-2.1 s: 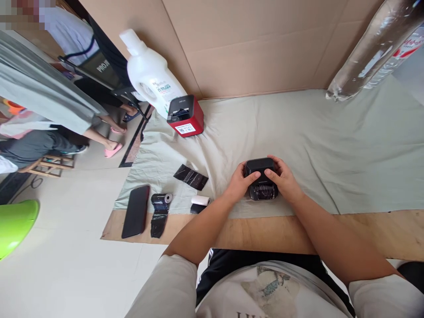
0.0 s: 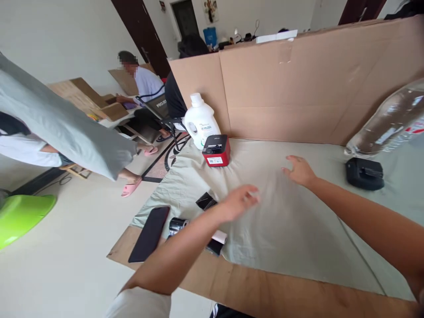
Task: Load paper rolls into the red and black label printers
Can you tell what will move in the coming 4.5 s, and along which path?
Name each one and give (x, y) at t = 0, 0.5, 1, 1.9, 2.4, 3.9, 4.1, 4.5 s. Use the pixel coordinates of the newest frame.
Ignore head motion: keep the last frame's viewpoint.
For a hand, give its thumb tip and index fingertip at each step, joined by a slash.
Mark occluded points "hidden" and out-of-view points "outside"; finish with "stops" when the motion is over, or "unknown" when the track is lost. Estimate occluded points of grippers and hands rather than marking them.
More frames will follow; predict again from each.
red label printer with black lid: (216, 150) (216, 151) (256, 173) (288, 208) (285, 209) (290, 213) stops
left hand: (257, 198)/(255, 191) (203, 148)/(206, 150) unknown

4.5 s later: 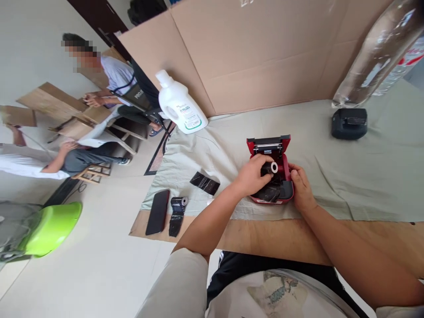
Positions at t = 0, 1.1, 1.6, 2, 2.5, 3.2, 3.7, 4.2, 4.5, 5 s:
red label printer with black lid: (271, 175) (267, 174) (266, 175) (266, 175) (267, 175) (267, 175) (266, 176) (246, 165) (209, 133) (200, 133)
black paper roll with long crinkled tail: (269, 169) (194, 206) stops
black paper roll with white core: (179, 204) (174, 186) (270, 172) (270, 171) (268, 179) hidden hidden hidden hidden hidden
left hand: (270, 175)/(273, 165) (179, 195)/(181, 185) (270, 176)/(274, 168) (271, 177)/(272, 171) (251, 156)/(250, 138) (251, 191)/(256, 178) unknown
right hand: (292, 170)/(286, 164) (289, 169)/(285, 165) (289, 168)/(285, 165) (289, 168)/(284, 165) (290, 168)/(284, 165) (288, 183)/(279, 178) (294, 169)/(284, 165) (273, 182)/(270, 168) (269, 185)/(265, 178) (268, 187)/(264, 181)

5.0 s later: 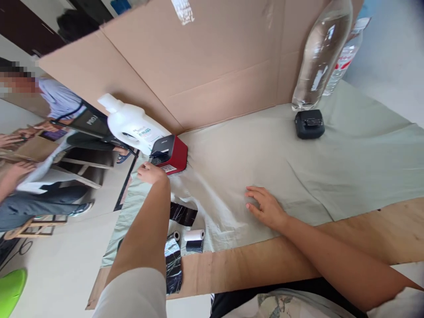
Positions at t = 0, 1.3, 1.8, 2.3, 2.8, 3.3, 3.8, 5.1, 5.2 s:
black label printer: (309, 125) (302, 124) (242, 188) (251, 194) (255, 192) (255, 192) (259, 209) stops
small black paper roll: hidden hidden hidden hidden hidden hidden (257, 206) (259, 202) (254, 198)
right hand: (249, 204)/(244, 197) (289, 132)/(307, 114) (240, 203)/(244, 175) (248, 199)/(255, 172) (254, 199)/(254, 173) (256, 191)/(255, 175) (259, 182)/(269, 192) (260, 181)/(265, 189) (260, 182)/(266, 189)

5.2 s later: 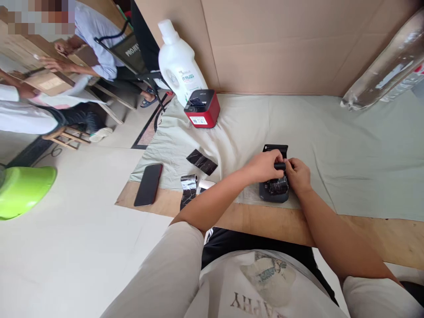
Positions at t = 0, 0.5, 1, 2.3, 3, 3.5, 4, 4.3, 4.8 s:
white paper roll with black tail: (206, 185) (206, 185) (213, 187) (271, 164) (278, 171) (277, 173) (278, 175) (278, 175) (274, 175)
small black paper roll: (279, 166) (199, 174) hidden (202, 177) stops
left hand: (277, 173)/(279, 166) (196, 179)/(205, 174) (211, 191)/(215, 188) (278, 174)/(272, 148) (272, 170)/(277, 168) (266, 172)/(279, 172) (278, 171)/(280, 177) (279, 174)/(275, 183) (262, 155)/(270, 150)
right hand: (285, 158)/(285, 168) (284, 158)/(285, 168) (284, 159)/(285, 168) (283, 173)/(280, 172) (285, 179)/(281, 182) (286, 182)/(281, 178) (290, 169)/(283, 169) (281, 175)/(280, 172) (279, 185)/(289, 178)

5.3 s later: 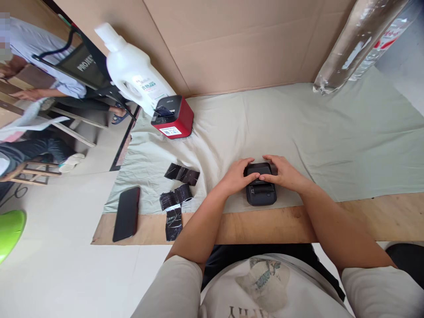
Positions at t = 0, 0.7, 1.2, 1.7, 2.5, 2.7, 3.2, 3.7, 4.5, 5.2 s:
black label printer: (260, 184) (260, 187) (260, 187) (270, 157) (338, 108) (341, 107) stops
red label printer with black lid: (173, 117) (173, 117) (173, 117) (173, 117) (173, 117) (173, 117) (173, 117) (175, 117) (253, 160) (251, 162)
left hand: (258, 173)/(255, 160) (260, 189)/(258, 163) (260, 188)/(259, 163) (243, 158)/(252, 161) (254, 173)/(259, 175) (256, 173)/(259, 174) (213, 133)/(195, 116) (184, 119)/(152, 112) (271, 186)/(235, 160) (226, 174)/(225, 168)
right hand: (258, 176)/(260, 158) (260, 186)/(260, 167) (259, 184)/(257, 166) (275, 147)/(272, 147) (350, 98)/(352, 102) (306, 112)/(319, 100) (264, 148)/(269, 136) (264, 147)/(268, 136) (275, 144)/(270, 142) (272, 140)/(260, 143)

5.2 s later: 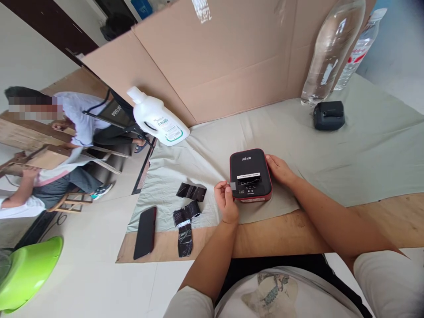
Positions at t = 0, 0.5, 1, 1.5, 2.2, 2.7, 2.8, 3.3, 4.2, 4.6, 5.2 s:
black paper roll with white core: hidden hidden hidden (249, 175) (239, 170) (150, 212) (154, 213) (160, 214) stops
thin black paper roll with flat tail: (191, 191) (191, 191) (191, 191) (191, 191) (191, 191) (191, 191) (191, 191) (192, 193) (251, 174) (250, 178) (249, 187)
left hand: (227, 188)/(226, 183) (233, 186)/(224, 164) (234, 185)/(226, 167) (243, 167)/(249, 160) (240, 176)/(242, 162) (159, 214)/(160, 204) (161, 216)/(161, 206) (191, 190)/(187, 186) (251, 176)/(252, 169) (248, 159)/(250, 160) (223, 179)/(230, 167)
right hand: (265, 154)/(257, 157) (253, 177)/(263, 146) (257, 177)/(266, 142) (267, 157)/(259, 155) (266, 157)/(259, 157) (264, 158)/(260, 156) (264, 158)/(260, 157) (264, 158)/(259, 157) (264, 158)/(259, 156) (264, 158)/(259, 157) (270, 154)/(259, 155)

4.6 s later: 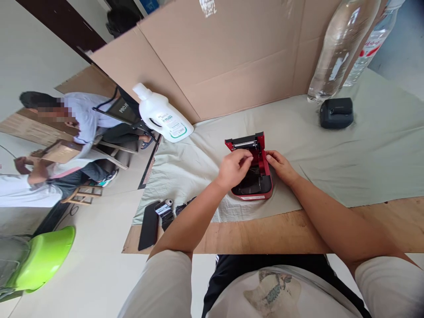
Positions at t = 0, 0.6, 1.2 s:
thin black paper roll with flat tail: (252, 175) (250, 184) hidden
left hand: (250, 156)/(252, 158) (224, 176)/(232, 163) (232, 189)/(234, 174)
right hand: (266, 155)/(261, 154) (273, 152)/(262, 153) (259, 168)/(262, 143)

